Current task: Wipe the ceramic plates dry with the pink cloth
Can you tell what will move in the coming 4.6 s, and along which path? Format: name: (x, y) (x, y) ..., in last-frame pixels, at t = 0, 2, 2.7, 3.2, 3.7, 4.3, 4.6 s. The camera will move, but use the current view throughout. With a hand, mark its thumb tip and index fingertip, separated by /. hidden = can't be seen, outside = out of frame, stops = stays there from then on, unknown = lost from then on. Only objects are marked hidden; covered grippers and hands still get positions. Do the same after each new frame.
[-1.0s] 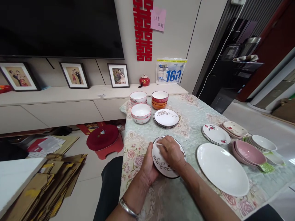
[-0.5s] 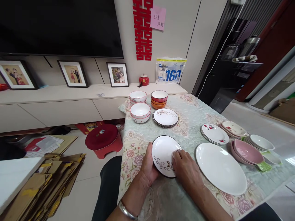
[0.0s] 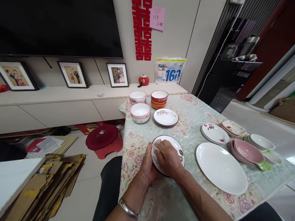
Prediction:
dark-rimmed white plate with brown flowers: (168, 156) (169, 150) (168, 153) (168, 150) (167, 152) (166, 150) (165, 150)
pink cloth: (156, 145) (185, 139) (155, 138) (157, 153) (172, 149) (157, 139) (165, 137)
left hand: (154, 143)/(165, 143) (164, 149)/(162, 139) (157, 144)/(160, 140) (151, 142)/(164, 140) (155, 144)/(161, 141) (155, 144)/(159, 139) (156, 144)/(158, 140)
right hand: (158, 150)/(155, 148) (182, 139)/(182, 135) (158, 141)/(153, 136) (161, 168)/(152, 155) (169, 161)/(169, 149) (158, 149)/(156, 137) (164, 143)/(164, 134)

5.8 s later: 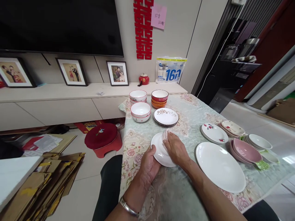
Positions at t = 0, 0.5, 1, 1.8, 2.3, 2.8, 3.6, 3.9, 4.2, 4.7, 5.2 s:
dark-rimmed white plate with brown flowers: (165, 149) (165, 149) (167, 149) (166, 149) (167, 146) (161, 143) (191, 147) (208, 157) (228, 167) (222, 170) (221, 166)
pink cloth: (165, 136) (171, 145) (163, 152) (156, 137) (162, 161) (171, 167) (184, 170) stops
left hand: (157, 143)/(160, 138) (156, 143)/(160, 139) (154, 143)/(162, 140) (150, 141)/(159, 137) (157, 143)/(162, 140) (150, 141)/(151, 136) (161, 144)/(172, 143) (167, 150)/(174, 147) stops
right hand: (165, 141)/(165, 132) (170, 154)/(169, 144) (167, 164)/(160, 151) (153, 145)/(153, 137) (172, 173)/(158, 163) (173, 172)/(166, 167) (208, 155)/(202, 149) unknown

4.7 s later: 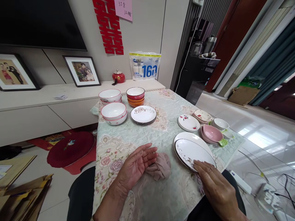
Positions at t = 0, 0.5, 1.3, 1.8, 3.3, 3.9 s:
dark-rimmed white plate with brown flowers: (194, 156) (194, 152) (194, 150) (194, 149) (182, 146) (176, 143)
large plain white plate: (194, 146) (194, 146) (194, 146) (194, 146) (181, 148) hidden
left hand: (143, 151)/(151, 145) (143, 151)/(151, 145) (140, 149)/(148, 143) (141, 149)/(147, 143) (170, 146)/(168, 135) (172, 142)/(168, 138)
right hand: (203, 174)/(194, 165) (202, 174)/(189, 163) (183, 168)/(179, 159) (184, 156)/(181, 146) (194, 143)/(193, 142) (188, 137)/(188, 134)

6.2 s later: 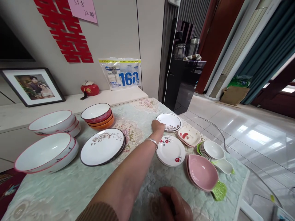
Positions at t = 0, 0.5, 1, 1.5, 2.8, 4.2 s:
pink cloth: outside outside outside outside outside (139, 172)
dark-rimmed white plate with brown flowers: (102, 147) (102, 147) (102, 147) (102, 147) (100, 177) (105, 201)
left hand: (159, 118)/(156, 120) (156, 121)/(154, 121) (144, 162)/(144, 151) (90, 195)/(97, 183) (73, 204)/(91, 172) outside/(103, 183)

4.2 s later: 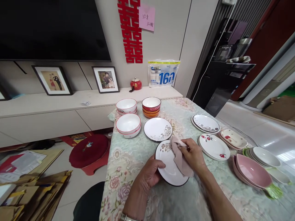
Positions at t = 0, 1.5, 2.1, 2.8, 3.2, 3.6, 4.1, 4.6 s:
pink cloth: (181, 156) (172, 169) (173, 178) (167, 166) (177, 178) (177, 165) (172, 182) (179, 162)
dark-rimmed white plate with brown flowers: (172, 163) (172, 171) (172, 170) (172, 171) (172, 170) (173, 170) (169, 169) (169, 168)
left hand: (166, 168)/(170, 151) (166, 182)/(169, 159) (168, 185)/(171, 163) (169, 177)/(169, 158) (157, 156)/(170, 154) (157, 157)/(167, 154) (156, 157)/(168, 155) (153, 156)/(164, 154)
right hand: (181, 146)/(179, 143) (168, 161)/(168, 166) (161, 169)/(163, 175) (164, 163)/(162, 167) (171, 177)/(169, 178) (172, 156)/(169, 158) (165, 181)/(162, 182) (178, 156)/(176, 159)

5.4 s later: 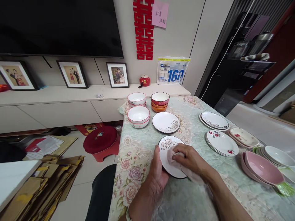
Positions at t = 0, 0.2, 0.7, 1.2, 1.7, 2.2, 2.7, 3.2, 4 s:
pink cloth: (177, 161) (185, 157) (171, 163) (184, 154) (173, 163) (176, 158) (185, 169) (184, 150) (182, 177)
right hand: (174, 155)/(173, 157) (181, 145)/(180, 146) (166, 157)/(166, 160) (182, 144)/(181, 145) (169, 162)/(168, 163) (172, 149)/(170, 150) (181, 163)/(180, 164) (184, 143)/(182, 142) (176, 172)/(175, 175)

